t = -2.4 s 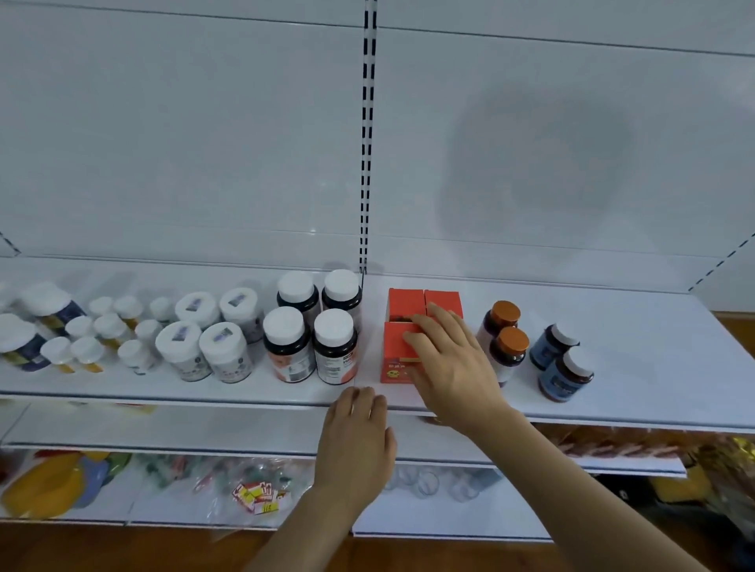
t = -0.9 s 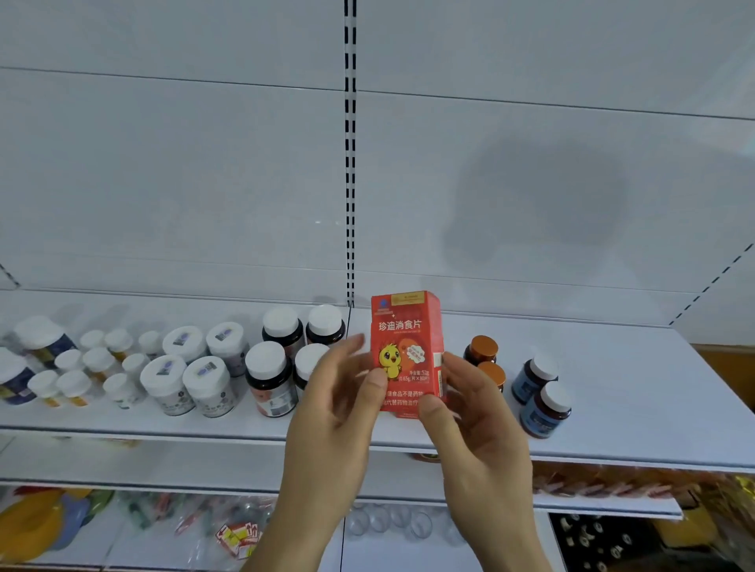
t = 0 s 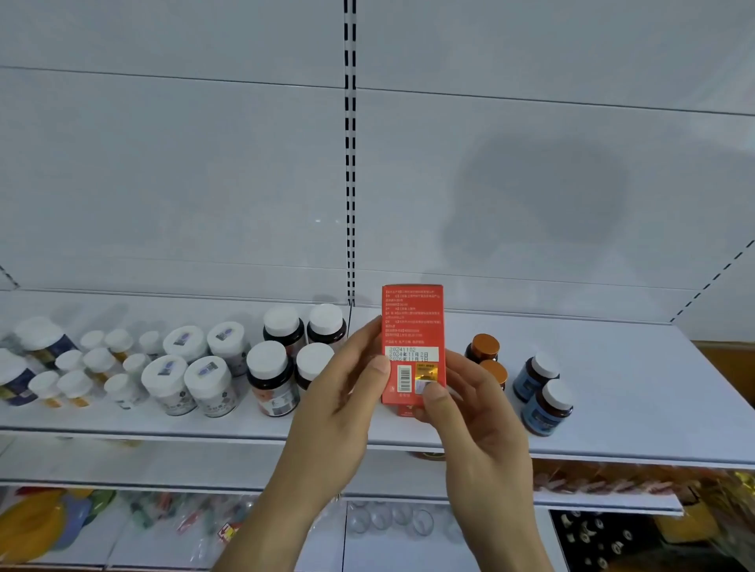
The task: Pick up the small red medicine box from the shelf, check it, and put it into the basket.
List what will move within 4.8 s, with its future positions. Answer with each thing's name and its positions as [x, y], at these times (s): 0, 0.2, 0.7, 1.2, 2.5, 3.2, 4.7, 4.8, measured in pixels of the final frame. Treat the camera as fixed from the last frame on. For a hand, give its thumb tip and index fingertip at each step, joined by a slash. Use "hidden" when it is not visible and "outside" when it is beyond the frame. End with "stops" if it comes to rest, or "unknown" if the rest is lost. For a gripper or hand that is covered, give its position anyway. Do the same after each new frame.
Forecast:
small red medicine box: [413, 344] [411, 338] [413, 336] [413, 337] [402, 313] [409, 318] [386, 328] [387, 333]
left hand: [385, 358]/[394, 317] [390, 360]/[381, 310] [391, 351]/[393, 311] [394, 346]/[395, 311] [404, 339]/[390, 303] [387, 361]/[389, 294] [406, 363]/[376, 296] [403, 374]/[378, 304]
right hand: [430, 395]/[429, 358] [407, 389]/[454, 340] [430, 378]/[429, 342] [418, 378]/[441, 342] [397, 380]/[438, 325] [444, 367]/[443, 333] [455, 339]/[457, 305] [443, 340]/[446, 304]

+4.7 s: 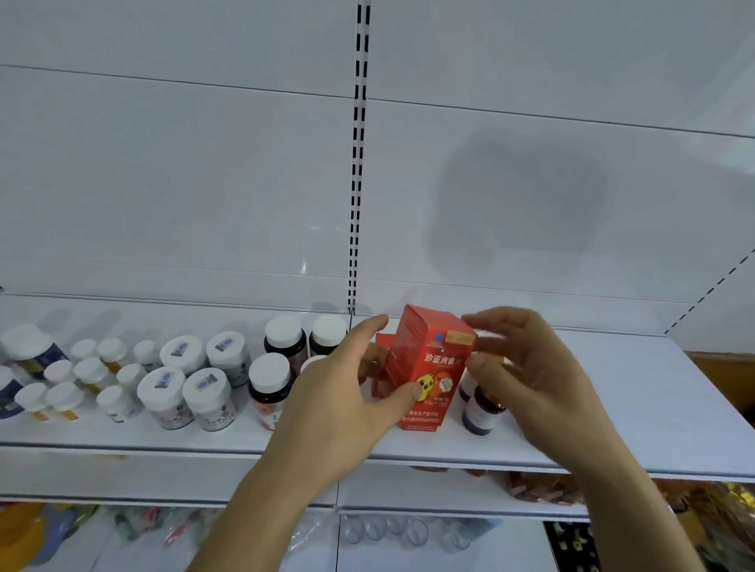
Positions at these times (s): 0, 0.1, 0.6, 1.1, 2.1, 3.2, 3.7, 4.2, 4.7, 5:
small red medicine box: [428, 363] hidden [387, 405] [376, 402] [414, 428] stops
small red medicine box: [424, 422] [424, 422] [424, 422] [424, 422] [429, 410] [456, 384] [460, 362] [456, 357] stops
left hand: [421, 383]/[389, 312] [416, 394]/[390, 320] [393, 431]/[380, 402] [382, 457]/[371, 432] [385, 457]/[374, 428] [421, 385]/[427, 362] [428, 376]/[424, 333] [418, 372]/[423, 334] [421, 370]/[415, 323] [431, 367]/[418, 322]
right hand: [472, 359]/[472, 324] [460, 361]/[462, 323] [409, 389]/[407, 362] [394, 401]/[392, 379] [432, 421]/[429, 393] [468, 432]/[465, 382] [473, 405]/[480, 358] [449, 392]/[474, 360] [469, 394]/[462, 359] [467, 393]/[466, 360]

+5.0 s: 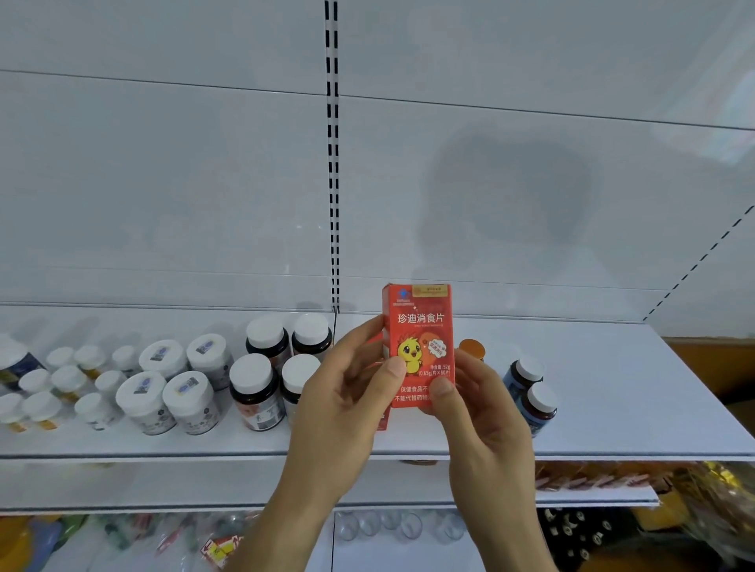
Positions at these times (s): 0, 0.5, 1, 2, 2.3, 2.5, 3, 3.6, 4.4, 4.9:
small red medicine box: [419, 346] [411, 340] [410, 341] [430, 352] [428, 356] [433, 346] [425, 350] [442, 366] [426, 387] [412, 396]
left hand: [404, 360]/[392, 316] [416, 354]/[386, 304] [399, 349]/[385, 305] [405, 389]/[399, 316] [401, 382]/[404, 312] [414, 382]/[410, 308] [417, 321]/[399, 322] [441, 370]/[405, 317] [383, 415]/[374, 382] [362, 444]/[355, 424]
right hand: [440, 384]/[440, 352] [410, 398]/[453, 332] [434, 384]/[428, 348] [452, 378]/[460, 322] [449, 389]/[450, 349] [453, 383]/[458, 338] [459, 359]/[442, 329] [456, 367]/[479, 318] [436, 397]/[431, 358] [418, 397]/[413, 365]

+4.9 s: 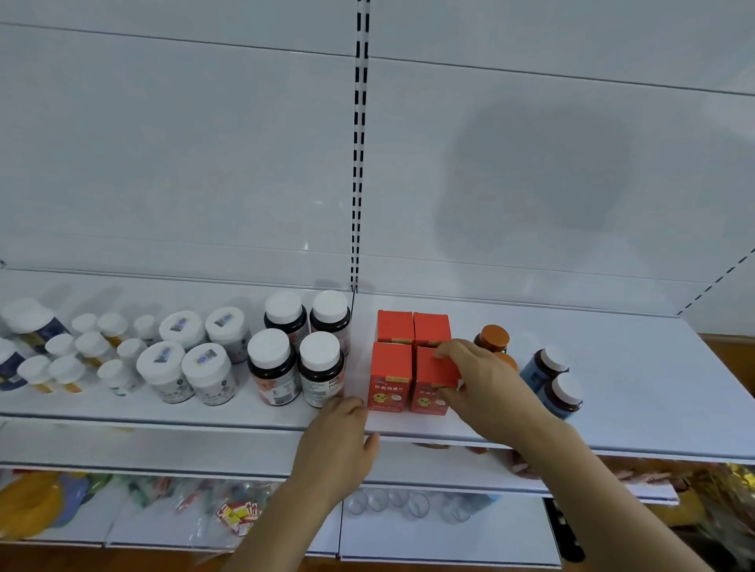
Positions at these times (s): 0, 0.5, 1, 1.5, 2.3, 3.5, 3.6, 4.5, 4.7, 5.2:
small red medicine box: [395, 327] [395, 327] [383, 326] [386, 286] [439, 296] [477, 236] [473, 241] [494, 209] [498, 204] [472, 214]
left hand: [379, 424]/[371, 404] [378, 424]/[375, 410] [368, 432]/[372, 413] [373, 427]/[367, 426] [397, 309]/[391, 284] [412, 303]/[413, 270] [411, 303]/[412, 270] [428, 298]/[409, 254] [414, 291]/[412, 252] [403, 288]/[403, 256]
right hand: [438, 381]/[434, 348] [439, 352]/[437, 342] [406, 336]/[390, 320] [421, 292]/[409, 265] [454, 359]/[467, 300] [455, 350]/[447, 310] [454, 354]/[446, 308] [442, 337]/[462, 286] [462, 315]/[474, 290] [463, 319]/[449, 294]

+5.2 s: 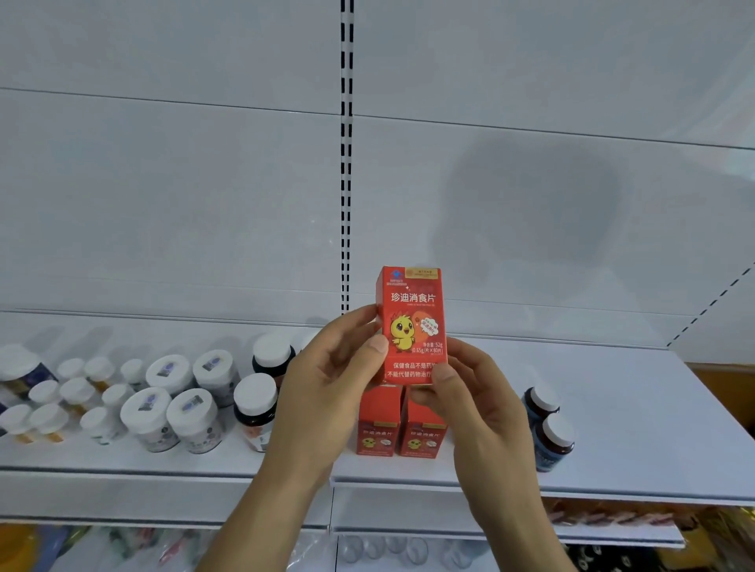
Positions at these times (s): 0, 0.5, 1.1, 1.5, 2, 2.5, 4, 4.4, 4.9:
small red medicine box: [412, 326] [407, 325] [401, 332] [410, 342] [418, 354] [415, 358] [402, 340] [396, 333] [417, 332]
left hand: [381, 343]/[383, 308] [420, 351]/[393, 294] [386, 348]/[391, 307] [402, 369]/[385, 310] [383, 384]/[386, 318] [395, 399]/[380, 320] [376, 325]/[397, 327] [369, 331]/[406, 333] [378, 339]/[409, 333]
right hand: [442, 372]/[429, 345] [390, 389]/[440, 330] [420, 385]/[428, 354] [431, 376]/[442, 356] [446, 392]/[454, 347] [457, 374]/[462, 347] [426, 404]/[425, 344] [419, 401]/[432, 340] [423, 410]/[442, 337]

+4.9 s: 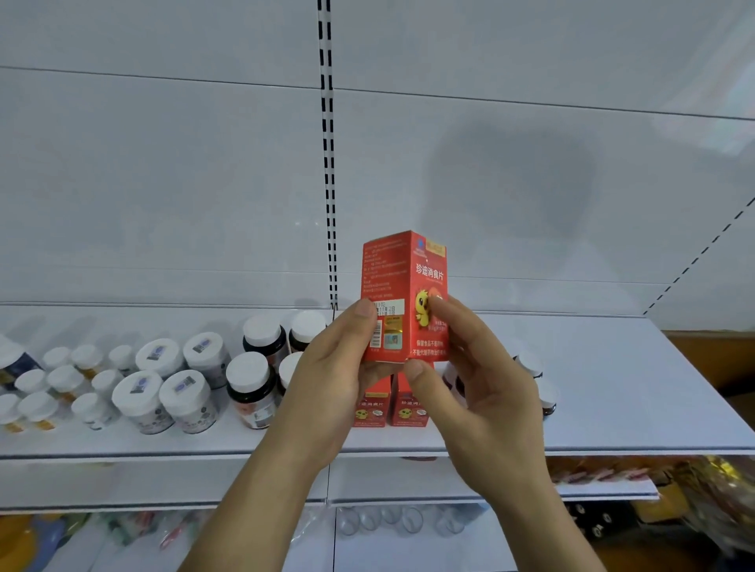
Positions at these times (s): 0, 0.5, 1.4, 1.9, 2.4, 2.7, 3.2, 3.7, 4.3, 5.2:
small red medicine box: [405, 297] [429, 296] [492, 296] [498, 298] [546, 385] outside hidden outside outside outside
left hand: [367, 306]/[397, 302] [392, 305]/[424, 297] [461, 301]/[487, 299] [459, 297]/[493, 306] [544, 388]/[538, 363] outside/[754, 533] unknown
right hand: [412, 368]/[428, 299] [433, 371]/[464, 301] [505, 364]/[542, 296] [493, 363]/[550, 307] [561, 446]/[610, 394] outside unknown

